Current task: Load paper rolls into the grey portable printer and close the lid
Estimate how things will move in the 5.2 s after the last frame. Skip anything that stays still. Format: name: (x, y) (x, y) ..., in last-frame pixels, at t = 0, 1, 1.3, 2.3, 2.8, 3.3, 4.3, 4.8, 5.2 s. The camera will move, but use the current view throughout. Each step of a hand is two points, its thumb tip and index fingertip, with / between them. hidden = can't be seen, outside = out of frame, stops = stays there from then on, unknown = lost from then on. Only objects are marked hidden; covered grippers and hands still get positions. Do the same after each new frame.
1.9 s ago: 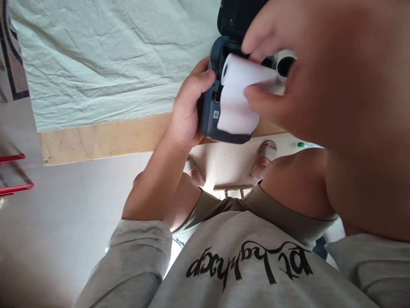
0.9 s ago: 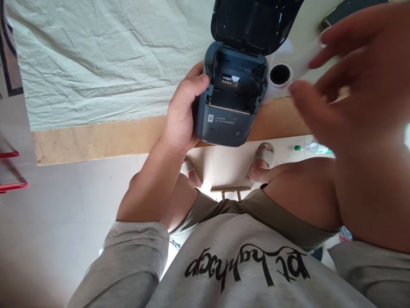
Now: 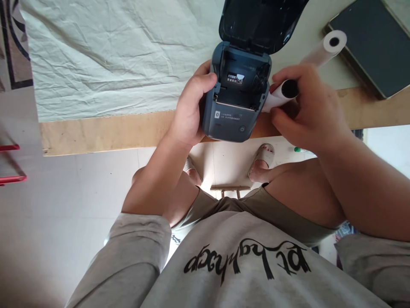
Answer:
grey portable printer: (238, 89) (237, 89) (237, 91) (245, 90) (244, 91) (242, 87) (230, 97) (232, 91) (236, 92)
white paper roll with wide black core: (281, 94) (291, 84) (269, 67) (245, 96) (238, 119) (238, 115) (233, 114) (236, 110) (242, 88)
left hand: (215, 70)/(230, 67) (215, 69)/(231, 66) (225, 78)/(233, 65) (235, 107)/(240, 46) (232, 88)/(238, 55) (210, 62)/(240, 42) (201, 73)/(210, 94) (206, 58)/(229, 77) (217, 70)/(230, 83)
right hand: (277, 115)/(274, 81) (281, 103)/(301, 50) (277, 89)/(276, 54) unknown

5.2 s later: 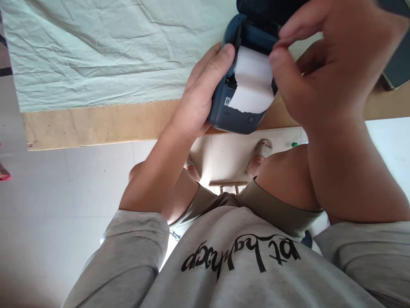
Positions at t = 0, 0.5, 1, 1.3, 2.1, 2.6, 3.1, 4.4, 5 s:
grey portable printer: (249, 75) (254, 82) (249, 75) (251, 73) stops
white paper roll with narrow core: (346, 29) (346, 29) (346, 29) (346, 29) (346, 29) (349, 41) (304, 29) (255, 98) (246, 99)
white paper roll with wide black core: (254, 72) (257, 83) (358, 39) (316, 58) (298, 72) stops
left hand: (231, 47)/(243, 64) (241, 52)/(249, 75) (233, 41)/(242, 67) (233, 42)/(243, 59) unknown
right hand: (281, 60)/(279, 42) (262, 95)/(266, 56) (331, 64)/(338, 36) (303, 85)/(328, 25) (318, 68)/outside (317, 74)/(346, 13) (282, 85)/(322, 17) unknown

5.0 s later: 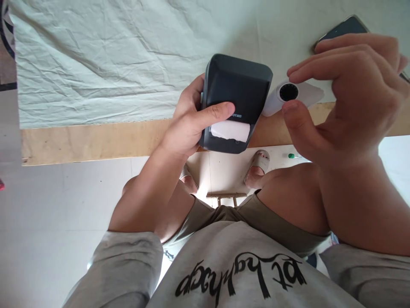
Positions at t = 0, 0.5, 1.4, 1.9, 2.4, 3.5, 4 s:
grey portable printer: (236, 103) (236, 101) (242, 92) (233, 99) (236, 99) stops
white paper roll with narrow core: (231, 130) (233, 129) (239, 98) (236, 102) (408, 0) (338, 61) (338, 61)
left hand: (234, 103)/(231, 85) (232, 93)/(231, 77) (217, 81)/(233, 78) (219, 84)/(230, 73) (219, 84)/(232, 79) stops
right hand: (284, 113)/(294, 84) (262, 120)/(272, 84) (298, 84)/(299, 60) (238, 102)/(244, 84) outside/(355, 8) (270, 111)/(287, 72) (280, 109)/(280, 85)

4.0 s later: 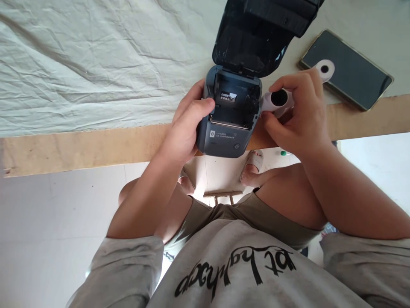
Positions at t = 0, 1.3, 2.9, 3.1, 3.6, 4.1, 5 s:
grey portable printer: (231, 108) (230, 109) (234, 112) (238, 114) (235, 113) stops
white paper roll with wide black core: (275, 101) (272, 103) (238, 120) (241, 140) (234, 137) (232, 135) (241, 110)
left hand: (212, 97)/(228, 88) (214, 95)/(226, 91) (231, 130)/(225, 68) (232, 132)/(220, 69) (209, 110)/(223, 73) (204, 85)/(232, 85) (221, 92)/(237, 90)
right hand: (271, 115)/(270, 94) (279, 118)/(266, 90) (315, 77)/(356, 14) (284, 92)/(279, 60) (240, 125)/(244, 82) (248, 126)/(252, 72) (313, 63)/(285, 59)

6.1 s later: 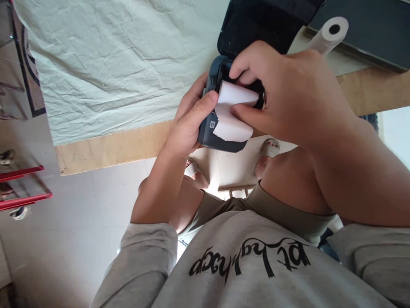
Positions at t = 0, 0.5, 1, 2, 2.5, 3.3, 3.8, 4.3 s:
white paper roll with narrow core: (327, 38) (327, 38) (327, 38) (327, 38) (323, 40) (230, 89) (226, 104) (229, 126)
white paper roll with wide black core: (237, 99) (320, 60) (297, 85) (273, 92) stops
left hand: (213, 83)/(231, 69) (217, 82)/(240, 78) (212, 82)/(223, 78) (213, 84)/(224, 72) (213, 85)/(227, 77) (211, 88)/(222, 68) (223, 115)/(217, 60) (221, 119)/(218, 61)
right hand: (242, 109)/(236, 75) (316, 75)/(312, 59) (275, 107)/(286, 81) (308, 73)/outside (311, 67)/(330, 3) (235, 99)/(243, 87) (247, 118)/(252, 99) (311, 44)/(277, 22)

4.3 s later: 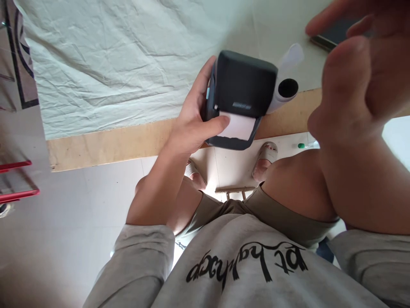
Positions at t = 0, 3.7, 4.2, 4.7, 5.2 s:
grey portable printer: (240, 99) (228, 97) (231, 93) stops
white paper roll with narrow core: (238, 126) hidden (317, 57) (326, 47) (326, 47)
white paper roll with wide black core: (283, 93) (283, 93) (283, 93) (283, 93) (279, 102)
left hand: (229, 119)/(229, 60) (211, 74)/(220, 85) (213, 70)/(231, 79) (209, 74)/(231, 74) (206, 79)/(225, 79)

